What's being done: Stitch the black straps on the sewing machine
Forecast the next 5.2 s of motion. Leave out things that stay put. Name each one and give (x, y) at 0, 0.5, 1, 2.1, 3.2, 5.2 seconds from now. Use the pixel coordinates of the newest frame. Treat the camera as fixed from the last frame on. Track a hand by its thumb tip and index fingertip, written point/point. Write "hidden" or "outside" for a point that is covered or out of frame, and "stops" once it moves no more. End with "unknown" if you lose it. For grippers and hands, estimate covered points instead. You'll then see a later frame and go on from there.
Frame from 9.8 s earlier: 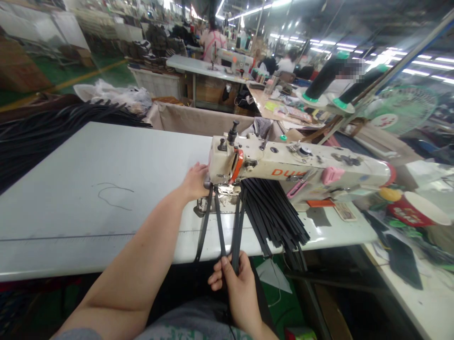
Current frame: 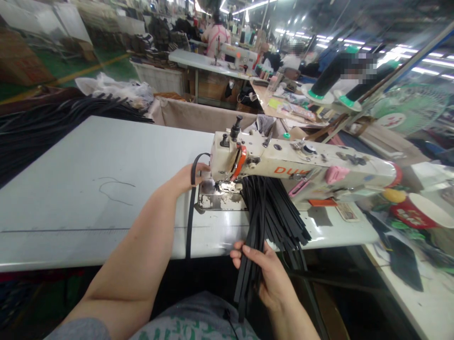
bunch of black straps: (253, 241) (243, 245) (238, 241) (236, 239) (237, 248) (236, 243)
black strap: hidden (227, 231) (220, 229) (219, 222) (217, 203) hidden
right hand: (241, 243)/(244, 243) (229, 258)/(231, 260) (220, 246)/(227, 250) (223, 243)/(227, 247) (231, 265)/(225, 269) (221, 252)/(223, 258)

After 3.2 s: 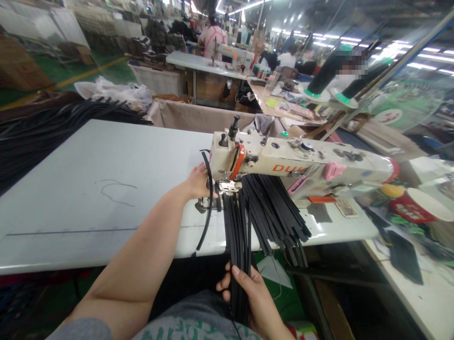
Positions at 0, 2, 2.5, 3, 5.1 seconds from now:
right hand: (232, 262)/(226, 267) (222, 250)/(225, 256) (223, 249)/(225, 255) (229, 256)/(224, 260) (221, 248)/(226, 253)

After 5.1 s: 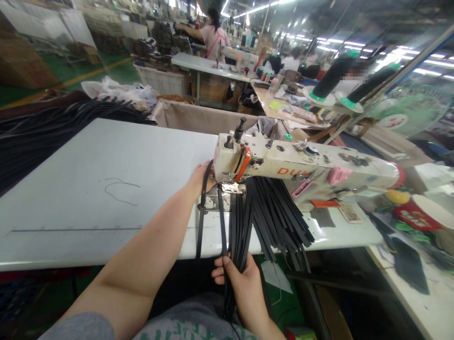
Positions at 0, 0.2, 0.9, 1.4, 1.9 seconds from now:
black strap: (223, 227) (223, 224) (222, 223) (222, 222) (221, 210)
left hand: (217, 178)/(218, 176) (215, 177)/(219, 174) (214, 177)/(217, 172) (216, 197)/(219, 172) (216, 198)/(219, 171)
right hand: (223, 250)/(228, 255) (222, 246)/(227, 252) (223, 246)/(227, 251) (232, 254)/(227, 259) (232, 263)/(228, 267)

